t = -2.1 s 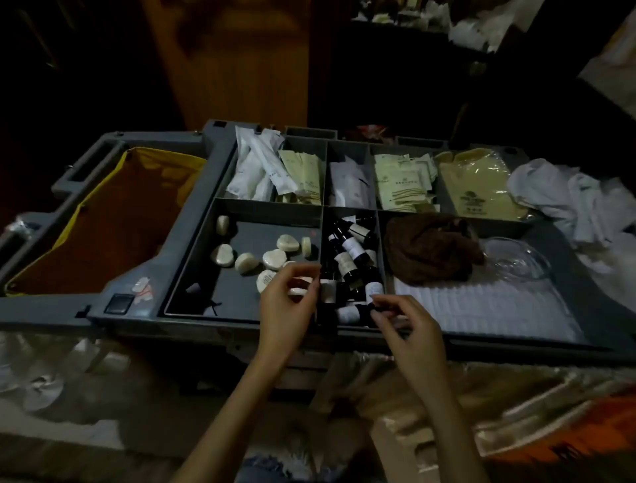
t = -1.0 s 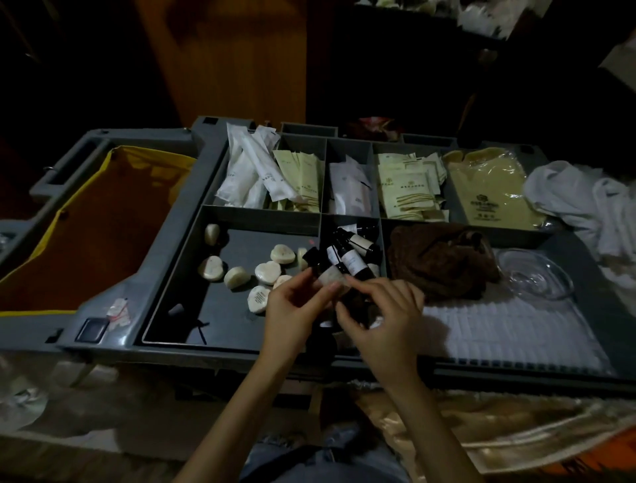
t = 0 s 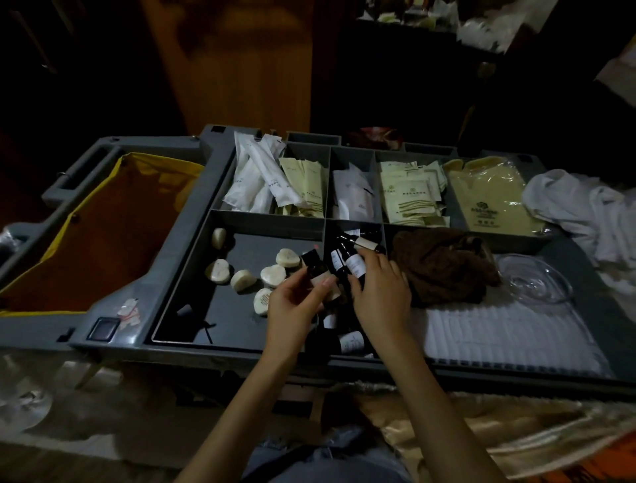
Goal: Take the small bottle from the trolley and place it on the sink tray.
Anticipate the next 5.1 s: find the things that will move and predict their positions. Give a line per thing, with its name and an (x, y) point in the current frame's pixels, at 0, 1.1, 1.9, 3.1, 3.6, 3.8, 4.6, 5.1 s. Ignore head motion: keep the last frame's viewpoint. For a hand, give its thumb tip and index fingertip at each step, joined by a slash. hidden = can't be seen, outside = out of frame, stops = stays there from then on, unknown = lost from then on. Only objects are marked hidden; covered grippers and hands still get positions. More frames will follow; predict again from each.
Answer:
small dark bottle with beige label: (321, 276) (333, 288) outside hidden hidden hidden hidden hidden
small dark bottle with white label: (355, 264) (376, 269) outside hidden hidden hidden hidden hidden
left hand: (329, 277)/(335, 267) (348, 307)/(342, 271) outside unknown
right hand: (351, 272)/(359, 246) (367, 283)/(383, 256) outside unknown

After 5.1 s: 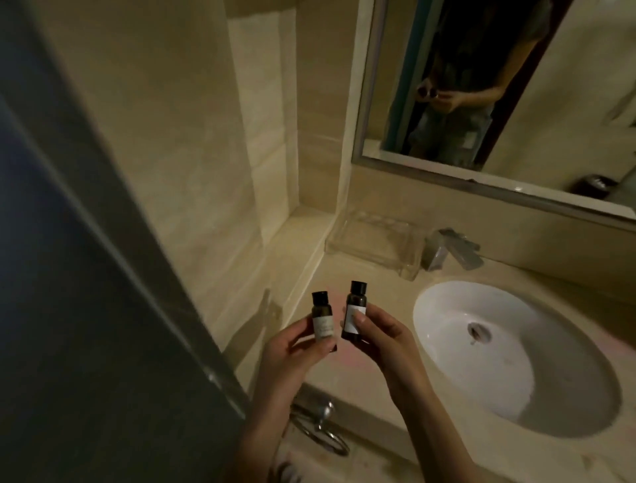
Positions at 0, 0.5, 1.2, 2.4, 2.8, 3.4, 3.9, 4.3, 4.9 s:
small dark bottle with beige label: (323, 321) (361, 231) (348, 213) (346, 219) (347, 213) (356, 216) (349, 201) stops
small dark bottle with white label: (355, 311) (384, 233) (362, 211) (349, 195) stops
left hand: (335, 339)/(325, 313) (367, 247)/(365, 234) (351, 227)/(352, 214) (348, 233)/(345, 219) (352, 225)/(348, 216) (356, 228)/(354, 218) (344, 232)/(336, 221) (338, 236)/(328, 226) (343, 243)/(338, 236)
right hand: (355, 317)/(345, 307) (378, 247)/(377, 235) (358, 222)/(359, 215) (348, 199)/(354, 199) (358, 202)/(356, 204) (354, 223)/(355, 220) (347, 205)/(352, 202) (345, 206)/(351, 201) (362, 226)/(362, 226)

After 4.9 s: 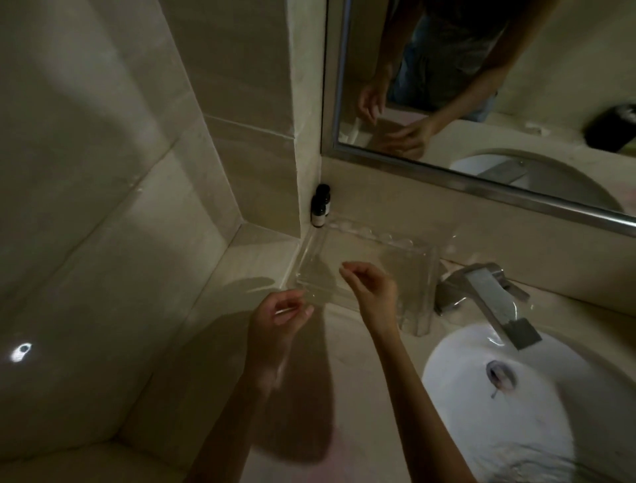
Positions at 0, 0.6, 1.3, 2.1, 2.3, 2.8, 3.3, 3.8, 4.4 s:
left hand: (309, 311)/(302, 297) (283, 401)/(274, 389) unknown
right hand: (342, 270)/(342, 269) (317, 385)/(316, 373) unknown

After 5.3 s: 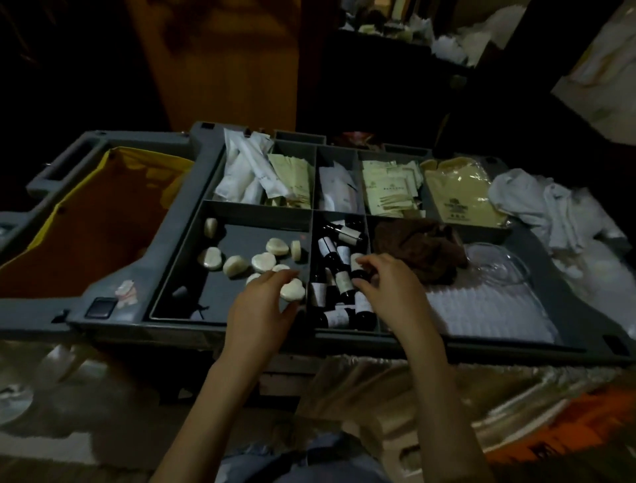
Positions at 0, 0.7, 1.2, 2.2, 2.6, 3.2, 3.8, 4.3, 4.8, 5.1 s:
small dark bottle with beige label: (347, 235) (345, 232) (303, 246) (292, 261) (284, 256) (287, 257) (291, 257) (350, 258) (516, 399) outside
small dark bottle with white label: (327, 248) (327, 248) (327, 248) (327, 248) (327, 246) (324, 236) (340, 234) (393, 258) (533, 418) outside
left hand: (297, 301)/(297, 273) (298, 299)/(297, 269) (301, 261)/(297, 248) (300, 262)/(302, 260) (296, 266)/(293, 252) (299, 269)/(294, 250) (302, 271)/(296, 251) (361, 273)/(357, 250) (527, 427)/(528, 399) outside
right hand: (354, 277)/(356, 257) (340, 236)/(344, 223) (309, 240)/(301, 238) (343, 244)/(341, 235) (316, 246)/(331, 238) (323, 237)/(326, 229) (337, 231)/(325, 228) (393, 241)/(376, 238) (548, 417)/(538, 399) outside

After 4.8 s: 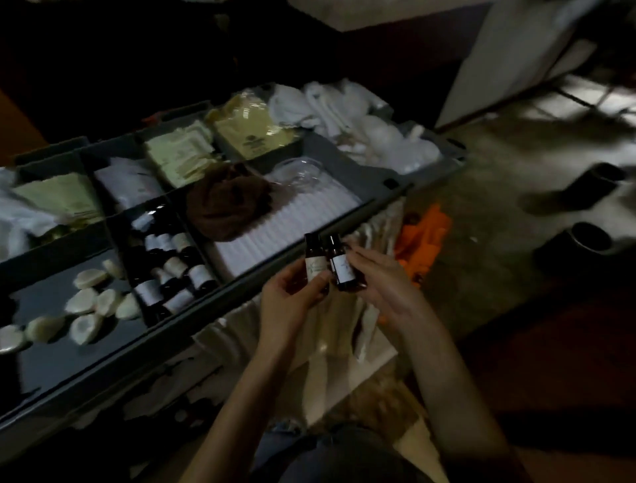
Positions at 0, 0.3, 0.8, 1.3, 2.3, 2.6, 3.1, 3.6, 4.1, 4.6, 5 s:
small dark bottle with beige label: (315, 261) (458, 331) outside outside hidden hidden hidden hidden hidden hidden hidden
small dark bottle with white label: (341, 264) (481, 344) outside outside hidden hidden hidden hidden hidden hidden hidden
left hand: (326, 274)/(322, 256) (467, 352)/(465, 332) outside outside unknown
right hand: (346, 257)/(338, 250) (485, 351)/(476, 332) outside outside unknown

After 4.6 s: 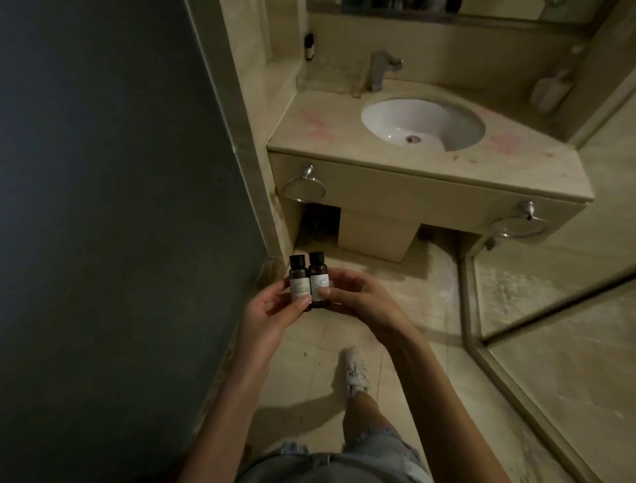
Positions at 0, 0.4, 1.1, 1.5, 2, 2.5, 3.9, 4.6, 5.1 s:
small dark bottle with beige label: (299, 282) (388, 174) (412, 116) (392, 81) (349, 66) (324, 44) (314, 63) (314, 62) (316, 57)
small dark bottle with white label: (319, 280) (409, 165) (426, 113) (406, 71) (361, 55) (333, 41) (317, 45) stops
left hand: (309, 299)/(301, 279) (399, 185)/(378, 174) (415, 127)/(412, 115) (397, 87)/(392, 82) (353, 73)/(348, 69) (330, 45)/(325, 49) (316, 67)/(312, 62) (317, 65)/(313, 62) (318, 71)/(315, 62)
right hand: (321, 292)/(314, 272) (406, 182)/(399, 169) (422, 125)/(416, 119) (403, 83)/(398, 78) (360, 66)/(353, 62) (333, 50)/(330, 49) (318, 52)/(320, 52) (321, 62)/(319, 61) (315, 59)/(317, 57)

